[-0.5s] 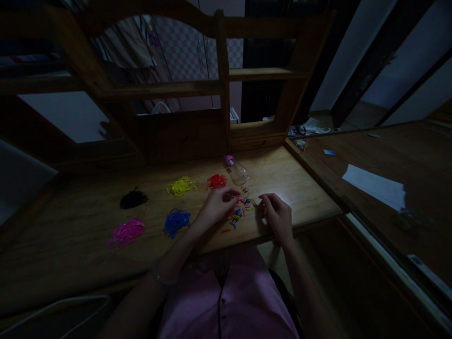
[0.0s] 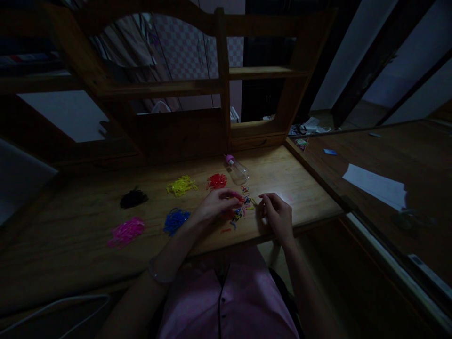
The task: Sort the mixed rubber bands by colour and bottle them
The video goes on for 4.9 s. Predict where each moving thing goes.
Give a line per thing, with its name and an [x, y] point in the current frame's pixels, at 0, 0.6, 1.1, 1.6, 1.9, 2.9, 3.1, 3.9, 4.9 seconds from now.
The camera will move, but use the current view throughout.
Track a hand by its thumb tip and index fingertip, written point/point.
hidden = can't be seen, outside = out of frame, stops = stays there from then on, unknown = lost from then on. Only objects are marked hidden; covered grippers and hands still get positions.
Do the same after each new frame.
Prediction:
small bunch of red rubber bands: [240, 199] [239, 199] [244, 200] [220, 181] hidden hidden hidden hidden hidden
left hand: [242, 201]/[242, 199] [242, 199]/[239, 197] [247, 203]/[246, 201] [222, 186]/[222, 185] [223, 194]/[225, 191] [225, 209]/[225, 211] [228, 216]/[231, 214] [210, 204]/[217, 201] [209, 178]/[212, 179]

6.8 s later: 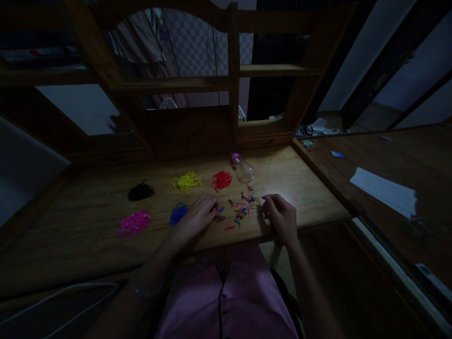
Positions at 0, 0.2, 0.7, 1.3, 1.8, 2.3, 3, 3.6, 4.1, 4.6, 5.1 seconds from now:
pink rubber band: hidden [218, 210] [218, 207] [207, 210] [183, 226] [164, 238] [137, 219] hidden hidden hidden hidden
blue rubber band: [221, 209] [221, 209] [221, 209] [221, 209] [201, 207] [184, 206] hidden hidden hidden hidden hidden
blue rubber band: [237, 222] [237, 222] hidden hidden hidden hidden hidden [239, 223] [253, 222] [263, 219] [261, 218]
left hand: [221, 211]/[220, 213] [220, 211]/[220, 211] [222, 208]/[220, 208] [209, 212]/[208, 209] [183, 227]/[185, 224] [165, 241]/[167, 236] [144, 223]/[145, 219] [209, 221]/[210, 215] [246, 210]/[248, 209] [241, 208]/[243, 207] [242, 200]/[243, 199]
right hand: [269, 199]/[264, 200] [266, 198]/[261, 201] [225, 210]/[221, 205] [227, 201]/[224, 202] [215, 199]/[210, 200] [200, 202]/[193, 202] [243, 202]/[240, 201] [245, 225]/[245, 223] [260, 220]/[258, 222] [270, 219]/[269, 221] [269, 218]/[267, 220]

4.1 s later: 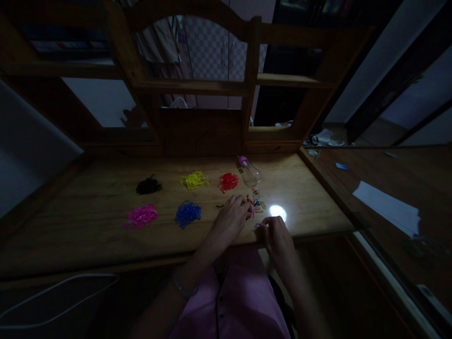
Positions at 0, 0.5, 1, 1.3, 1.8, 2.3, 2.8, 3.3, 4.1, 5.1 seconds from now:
blue rubber band: [258, 226] [269, 224] [267, 222] [264, 220] [262, 217] hidden hidden hidden hidden hidden
small bunch of blue rubber bands: hidden hidden hidden [245, 194] [238, 193] [245, 207] [174, 211] [129, 216] hidden hidden
left hand: [251, 213]/[253, 212] [246, 211]/[248, 210] [249, 203]/[249, 202] [248, 197]/[248, 193] [243, 196]/[242, 195] [242, 198]/[256, 202] [173, 207]/[181, 200] [125, 210]/[133, 203] [171, 207]/[176, 197] [143, 219]/[136, 222]
right hand: [265, 225]/[263, 226] [276, 224]/[274, 226] [274, 223]/[272, 225] [271, 221]/[270, 222] [269, 218]/[267, 219] [261, 212]/[257, 209] [272, 211]/[267, 206] [274, 208]/[270, 206] [272, 208]/[270, 206] [270, 208]/[268, 207]

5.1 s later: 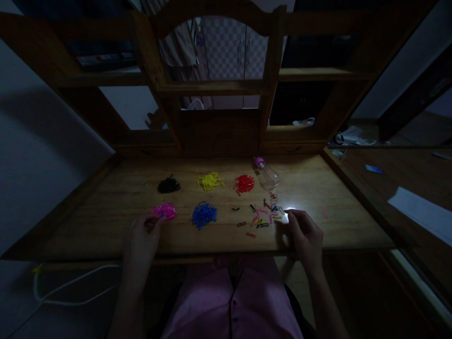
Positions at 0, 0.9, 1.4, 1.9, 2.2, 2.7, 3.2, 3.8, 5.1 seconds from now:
black rubber band: [242, 224] [243, 222] [237, 210] hidden hidden hidden hidden hidden hidden
left hand: [163, 217]/[157, 220] [241, 223]/[239, 222] [236, 211]/[238, 210] unknown

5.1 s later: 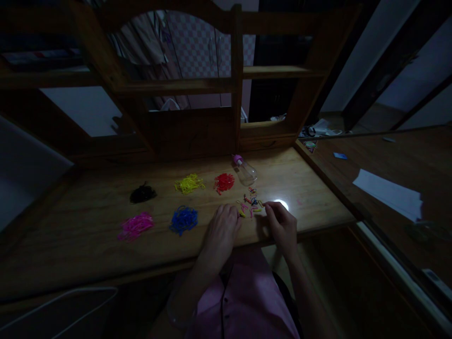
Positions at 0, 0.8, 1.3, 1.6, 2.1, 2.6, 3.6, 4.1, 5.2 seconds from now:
small bunch of pink rubber bands: hidden hidden hidden hidden hidden hidden [233, 216] [215, 215] [137, 189]
small bunch of yellow rubber bands: hidden [241, 216] [241, 216] [241, 216] [241, 216] [241, 216] [241, 216] [243, 214] [199, 179]
left hand: [239, 219]/[240, 221] [185, 201]/[182, 194] unknown
right hand: [268, 207]/[264, 207] [268, 207]/[264, 208] [268, 208]/[264, 208] [268, 208]/[264, 208] [268, 208]/[263, 207] [268, 208]/[264, 208] [267, 208]/[264, 208] [246, 218]/[247, 211] [200, 184]/[198, 177]

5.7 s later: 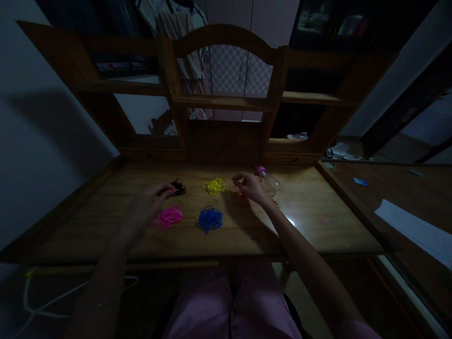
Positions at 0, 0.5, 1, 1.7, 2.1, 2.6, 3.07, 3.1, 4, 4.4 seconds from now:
small bunch of pink rubber bands: [172, 191] [171, 217] hidden hidden hidden hidden hidden hidden hidden hidden
left hand: [173, 193]/[177, 192] [170, 221]/[176, 215] [206, 238]/[209, 233] [197, 236]/[199, 232] stops
right hand: [237, 182]/[233, 181] [257, 176]/[255, 175] [228, 181]/[227, 181] [246, 179]/[242, 179] [282, 222]/[283, 222] [287, 217]/[286, 214] [278, 204]/[277, 201] [270, 201]/[268, 199] [284, 207]/[282, 206] [281, 204]/[280, 205]

